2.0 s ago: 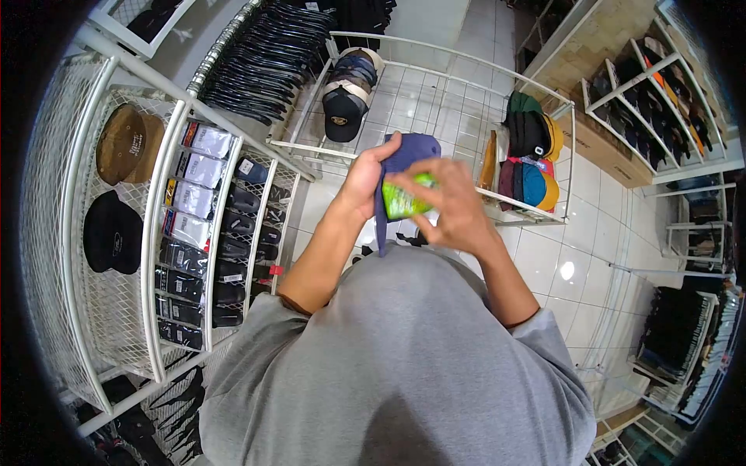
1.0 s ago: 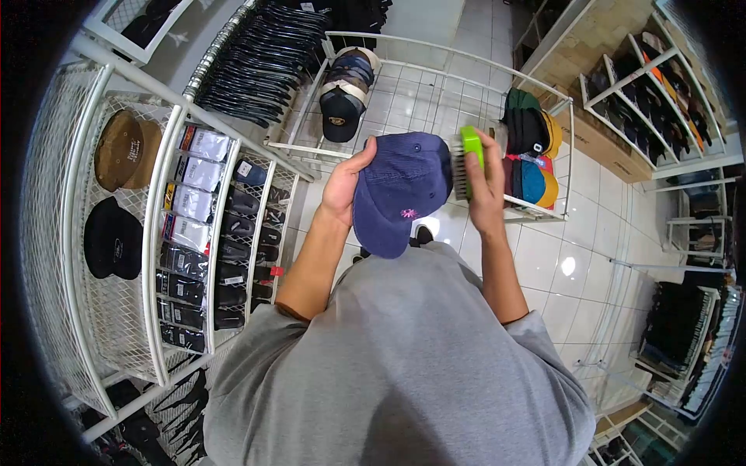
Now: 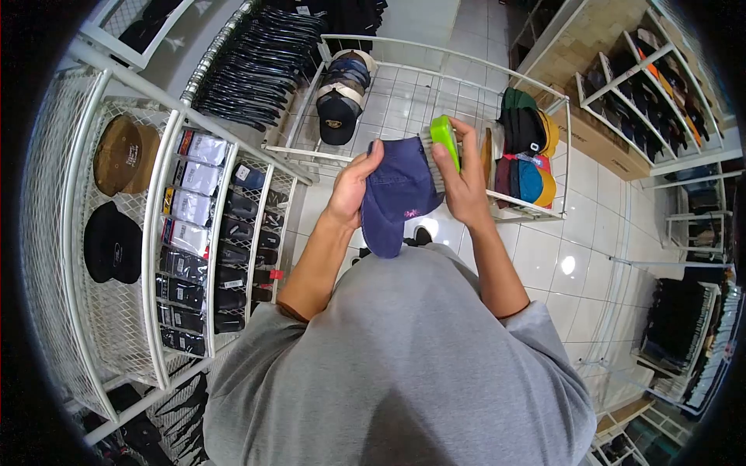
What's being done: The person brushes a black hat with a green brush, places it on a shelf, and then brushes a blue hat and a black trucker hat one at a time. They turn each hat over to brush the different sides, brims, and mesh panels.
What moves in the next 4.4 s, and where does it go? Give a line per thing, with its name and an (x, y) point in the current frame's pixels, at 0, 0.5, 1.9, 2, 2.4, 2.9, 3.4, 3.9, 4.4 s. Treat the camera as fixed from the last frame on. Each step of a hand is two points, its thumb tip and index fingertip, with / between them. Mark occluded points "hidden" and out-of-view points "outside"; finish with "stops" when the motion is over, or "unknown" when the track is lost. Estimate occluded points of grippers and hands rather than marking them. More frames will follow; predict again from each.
navy blue cap with pink logo: (397, 191) (396, 188) (368, 157) (364, 146) (402, 166) (404, 191) (409, 203) (429, 206) (437, 224)
green scrub brush: (442, 146) (443, 145) (451, 169) (431, 185) (459, 169) (434, 145) (423, 158) (446, 137) (448, 171)
left hand: (374, 141)/(406, 151) (367, 141)/(399, 146) (315, 127)/(355, 117) (309, 128)/(345, 112) (370, 165)/(379, 147) (404, 180)/(409, 164) (407, 193)/(414, 175) (430, 203)/(431, 181) (450, 197)/(451, 184)
right hand: (435, 146)/(447, 121) (438, 141)/(448, 128) (463, 145)/(436, 148) (443, 160)/(415, 166) (460, 153)/(446, 155) (420, 159)/(438, 117) (413, 175)/(415, 130) (432, 146)/(442, 113) (433, 189)/(441, 147)

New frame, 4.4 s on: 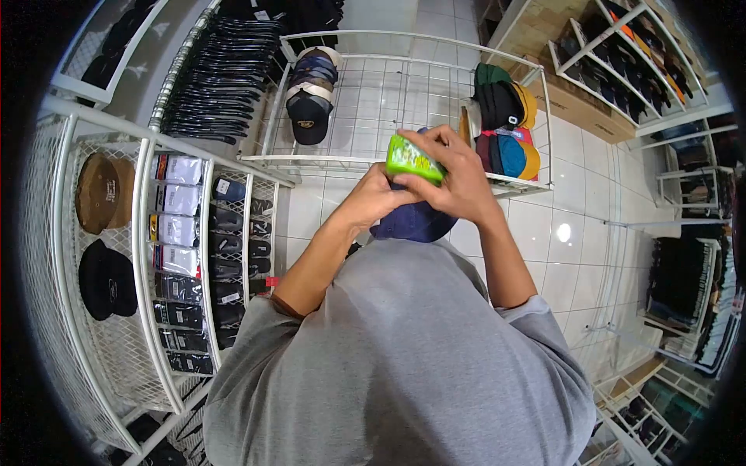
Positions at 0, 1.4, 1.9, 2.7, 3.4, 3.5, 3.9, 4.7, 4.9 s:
navy blue cap with pink logo: (414, 216) (436, 192) (422, 204) (417, 171) (402, 186) (387, 194) (383, 176) (388, 169) (379, 148)
green scrub brush: (415, 160) (465, 134) (440, 145) (462, 148) (412, 135) (401, 161) (415, 165) (424, 138) (396, 185)
left hand: (423, 186)/(423, 171) (435, 197)/(440, 182) (427, 203)/(435, 188) (413, 186)/(417, 166) (416, 198)/(418, 187) (406, 187)/(408, 176) (401, 187)/(404, 176) (388, 161)/(394, 161) (362, 144)/(379, 148)
right hand: (402, 181)/(406, 136) (448, 141)/(468, 110) (427, 159)/(438, 125) (450, 162)/(459, 128) (405, 148)/(412, 106) (390, 183)/(395, 134) (407, 182)/(413, 139) (406, 161)/(424, 119) (386, 200)/(393, 155)

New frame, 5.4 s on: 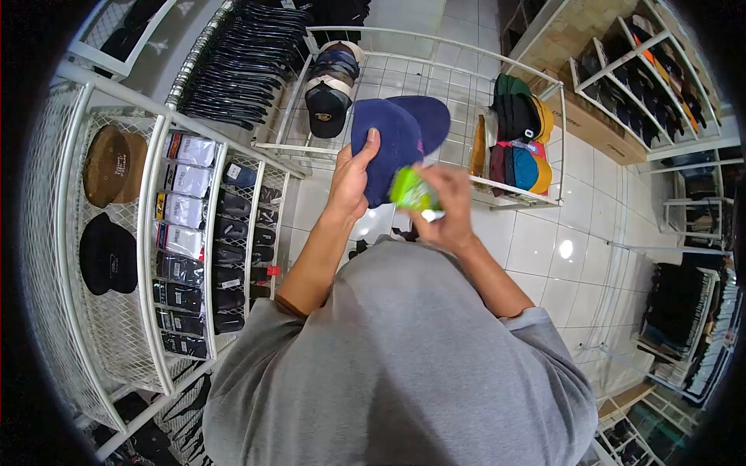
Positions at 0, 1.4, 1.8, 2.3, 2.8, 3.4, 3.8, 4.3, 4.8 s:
navy blue cap with pink logo: (395, 142) (437, 206) (441, 201) (429, 185) (425, 161) (455, 194) (445, 204) (440, 187) (430, 175)
green scrub brush: (414, 191) (463, 170) (473, 174) (458, 180) (458, 178) (502, 173) (468, 176) (489, 182) (496, 184)
left hand: (375, 129)/(393, 132) (426, 160)/(435, 170) (428, 161)/(441, 170) (403, 146)/(422, 156) (389, 132)/(411, 137) (416, 173)/(430, 174) (430, 148)/(439, 158) (413, 123)/(437, 145) (417, 132)/(417, 130)
right hand: (402, 208)/(413, 166) (446, 188)/(463, 145) (461, 192)/(474, 150) (443, 202)/(459, 154) (441, 194)/(465, 156) (499, 186)/(511, 143) (456, 201)/(462, 151) (477, 202)/(484, 160) (481, 195)/(498, 158)

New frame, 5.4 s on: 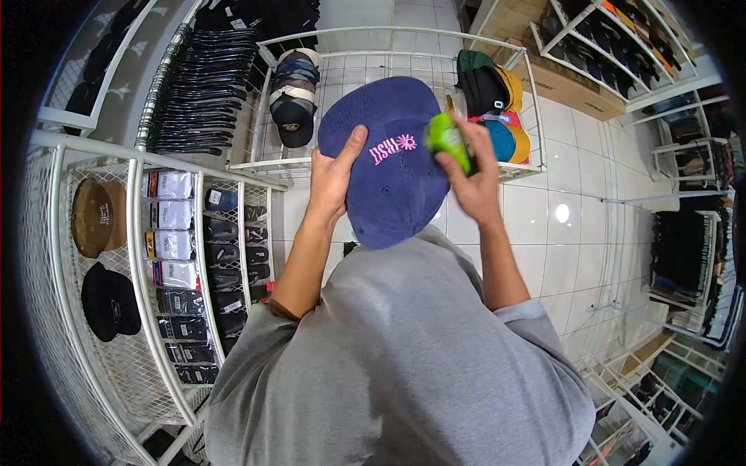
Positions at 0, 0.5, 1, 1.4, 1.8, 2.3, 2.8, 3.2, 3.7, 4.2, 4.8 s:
navy blue cap with pink logo: (388, 161) (370, 154) (392, 159) (392, 177) (405, 202) (396, 177) (385, 148) (404, 170) (411, 147) (406, 163) (399, 182)
green scrub brush: (449, 143) (460, 172) (475, 160) (465, 144) (411, 143) (456, 134) (466, 178) (480, 165) (482, 144) (470, 129) (399, 138)
left hand: (360, 126)/(365, 119) (309, 120)/(327, 116) (339, 119)/(350, 112) (357, 134)/(371, 134) (336, 121)/(403, 132) (358, 127)/(384, 130) (335, 119)/(355, 117) (361, 151)/(376, 155) (358, 147)/(370, 127) (373, 150)/(369, 161) (377, 156)/(371, 166)
right hand: (435, 158)/(453, 115) (444, 182)/(447, 151) (468, 158)/(483, 140) (449, 160)/(462, 121) (404, 165)/(397, 121) (440, 148)/(451, 113) (448, 179)/(462, 151) (451, 175)/(487, 133) (457, 157)/(454, 145) (472, 128)/(482, 99) (392, 147)/(414, 104)

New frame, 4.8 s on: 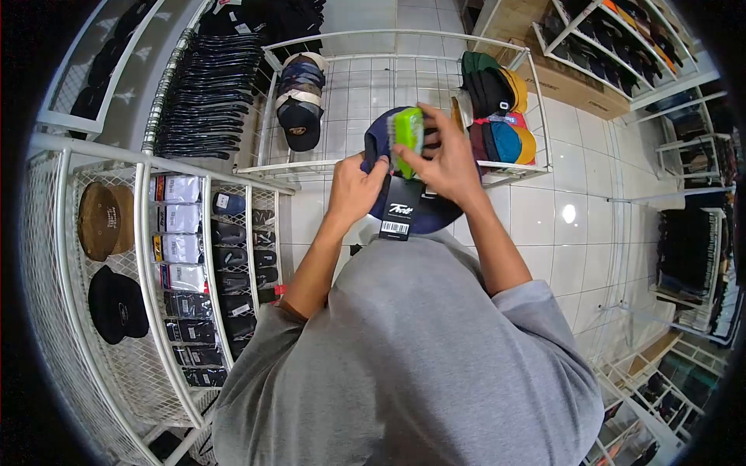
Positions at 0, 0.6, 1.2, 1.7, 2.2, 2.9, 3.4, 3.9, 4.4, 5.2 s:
navy blue cap with pink logo: (408, 184) (408, 175) (404, 168) (393, 164) (290, 161) (290, 213) (299, 208) (316, 200) (321, 206) (334, 206)
green scrub brush: (407, 141) (422, 137) (442, 127) (418, 131) (356, 122) (286, 183) (280, 166) (300, 154) (307, 159) (325, 159)
left hand: (386, 159)/(380, 169) (382, 160)/(376, 168) (372, 158)/(369, 160) (364, 162)/(360, 157) (269, 186)/(267, 185) (264, 211)/(276, 199) (279, 211)/(284, 201) (292, 206)/(296, 207) (300, 209)/(307, 203) (320, 220)/(319, 183)
right hand: (400, 150)/(422, 107) (409, 140)/(446, 109) (431, 124)/(465, 111) (404, 127)/(445, 112) (341, 128)/(356, 101) (282, 195)/(280, 155) (268, 177)/(275, 124) (288, 164)/(293, 115) (293, 169)/(302, 122) (309, 170)/(316, 125)

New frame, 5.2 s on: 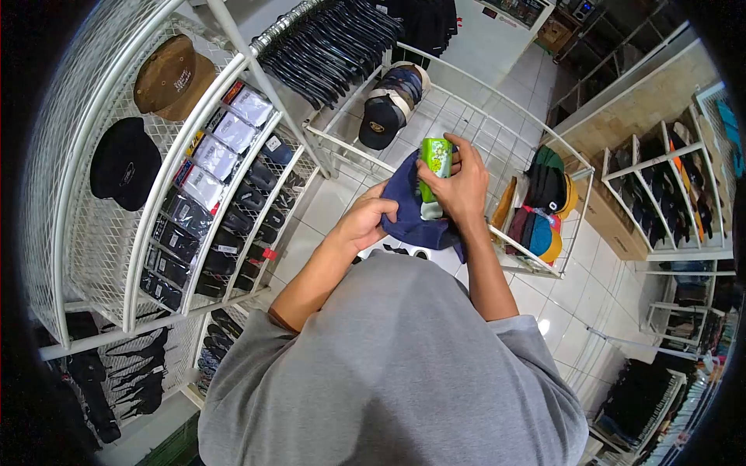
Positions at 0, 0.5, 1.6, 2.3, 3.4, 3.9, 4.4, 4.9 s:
navy blue cap with pink logo: (416, 210) (415, 222) (393, 163) (403, 166) (426, 185) (412, 203) (425, 208) (426, 207)
green scrub brush: (435, 168) (424, 177) (503, 170) (471, 194) (449, 136) (418, 157) (446, 147) (454, 152)
left hand: (399, 214)/(413, 183) (398, 222)/(409, 182) (356, 190)/(357, 156) (355, 186)/(359, 143) (404, 189)/(408, 176) (396, 189)/(402, 173) (405, 194)/(411, 180) (403, 195)/(410, 183)
right hand: (417, 168)/(444, 137) (414, 179)/(439, 148) (506, 163)/(501, 149) (472, 195)/(461, 167) (442, 144)/(463, 105) (409, 168)/(427, 123) (431, 153)/(453, 120) (443, 156)/(455, 125)

